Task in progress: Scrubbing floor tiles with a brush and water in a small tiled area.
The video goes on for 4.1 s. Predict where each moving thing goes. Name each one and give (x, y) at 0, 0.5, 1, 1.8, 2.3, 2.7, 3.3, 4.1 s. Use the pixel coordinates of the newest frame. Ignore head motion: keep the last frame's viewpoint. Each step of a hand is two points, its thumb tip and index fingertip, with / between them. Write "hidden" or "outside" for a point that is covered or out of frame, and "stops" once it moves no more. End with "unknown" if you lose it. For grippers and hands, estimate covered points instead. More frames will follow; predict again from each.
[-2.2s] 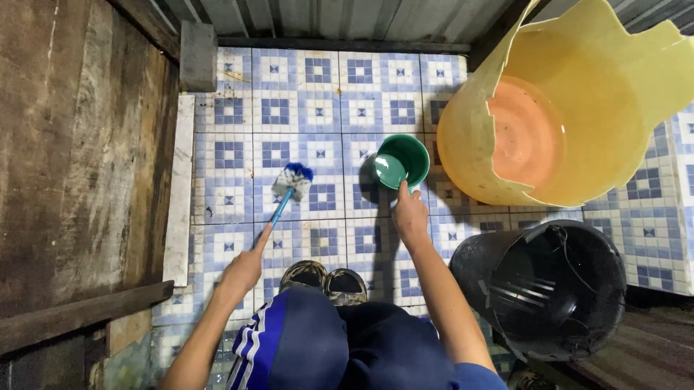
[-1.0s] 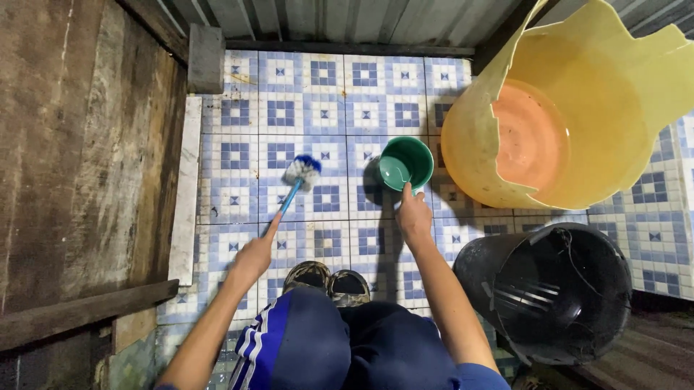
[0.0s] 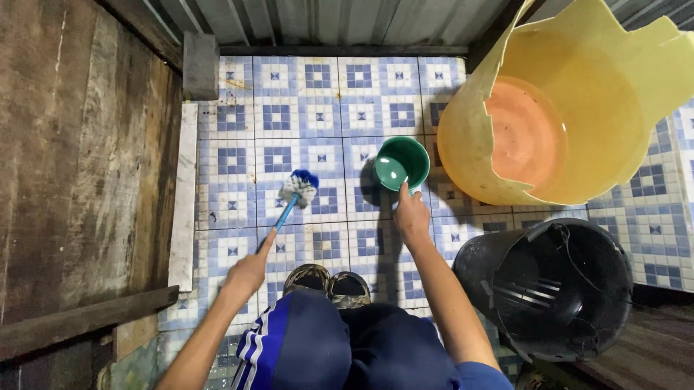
blue-handled scrub brush: (291, 205) (288, 207) (296, 187) (286, 206) (286, 199) (296, 175) (297, 174) (289, 203)
left hand: (254, 275)/(274, 235) (255, 274)/(275, 233) (262, 256)/(281, 216) (255, 278)/(272, 234) (254, 274)/(272, 226) (268, 245)/(283, 205) (268, 250)/(284, 203) (260, 272)/(275, 231)

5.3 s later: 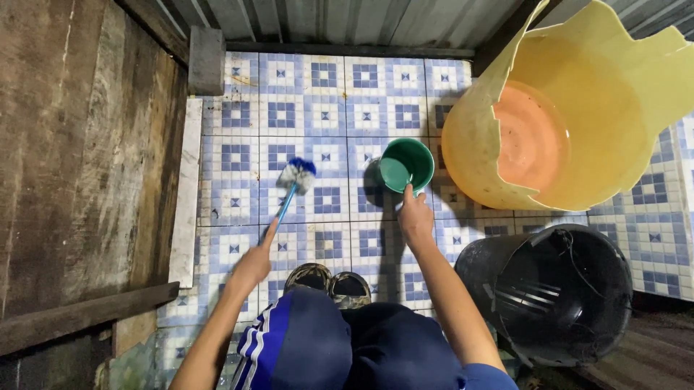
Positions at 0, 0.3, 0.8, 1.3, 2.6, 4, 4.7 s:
blue-handled scrub brush: (290, 195) (299, 175) (301, 168) (300, 170) (304, 172) (294, 200) (269, 184)
left hand: (262, 263)/(276, 221) (272, 248)/(285, 204) (273, 236)/(287, 196) (272, 241)/(284, 202) (283, 242)/(290, 202) (271, 246)/(266, 246) (239, 238)/(238, 229)

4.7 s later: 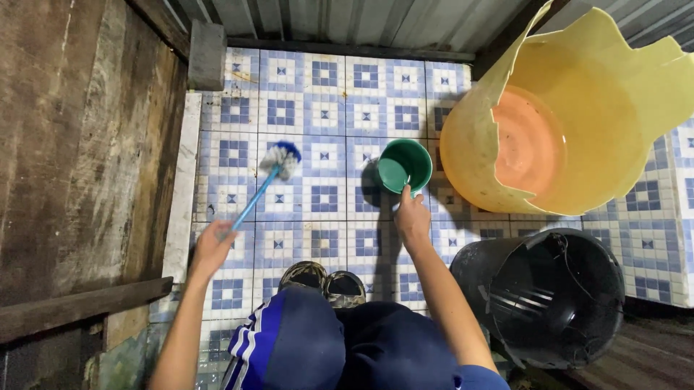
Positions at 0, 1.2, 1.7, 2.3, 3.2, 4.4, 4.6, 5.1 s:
blue-handled scrub brush: (268, 181) (273, 176) (295, 187) (299, 184) (284, 194) (277, 197) (289, 165) (285, 178)
left hand: (237, 234)/(236, 225) (206, 185)/(218, 192) (236, 215)/(242, 210) (256, 229)/(252, 236) (255, 254)/(257, 275) (246, 261)/(247, 282) (254, 224)/(253, 246) (244, 233)/(239, 257)

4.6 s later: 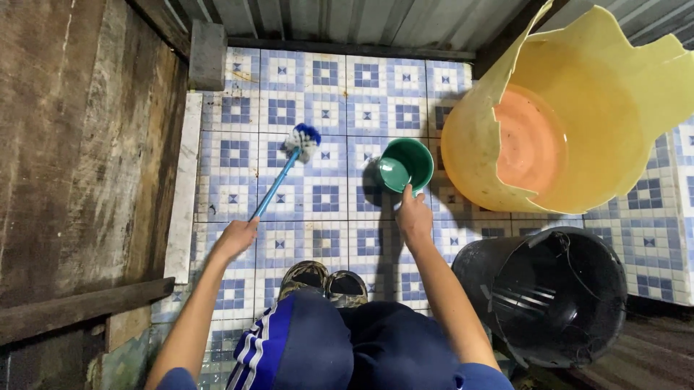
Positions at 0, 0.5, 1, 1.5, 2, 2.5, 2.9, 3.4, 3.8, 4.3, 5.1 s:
blue-handled scrub brush: (290, 164) (286, 177) (279, 197) (281, 200) (286, 193) (294, 182) (300, 164) (296, 168) (283, 191) (280, 192) (279, 183)
left hand: (255, 223)/(255, 245) (245, 232)/(240, 257) (237, 252)/(234, 275) (238, 254)/(235, 278) (247, 251)/(244, 275) (259, 239)/(257, 265) (264, 224)/(263, 246) (261, 229)/(260, 252) (244, 250)/(244, 273) (248, 255)/(247, 277) (251, 245)/(250, 270)

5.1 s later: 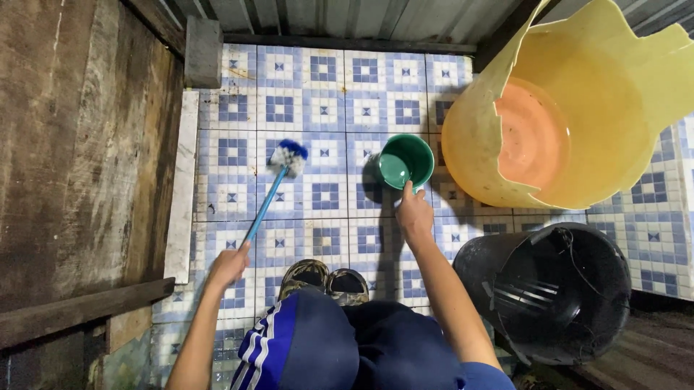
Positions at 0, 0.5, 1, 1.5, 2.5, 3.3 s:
blue-handled scrub brush: (278, 181) (278, 181) (277, 195) (291, 174) (294, 178) (285, 184)
left hand: (250, 244)/(249, 269) (250, 245)/(250, 270) (246, 255)/(244, 280) (263, 233)/(263, 255) (266, 220)/(265, 242) (269, 218)/(263, 240)
right hand: (409, 204)/(410, 183) (409, 203)/(409, 183) (409, 203)/(410, 183) (409, 203)/(410, 183) (406, 179)/(395, 201) (409, 190)/(404, 191)

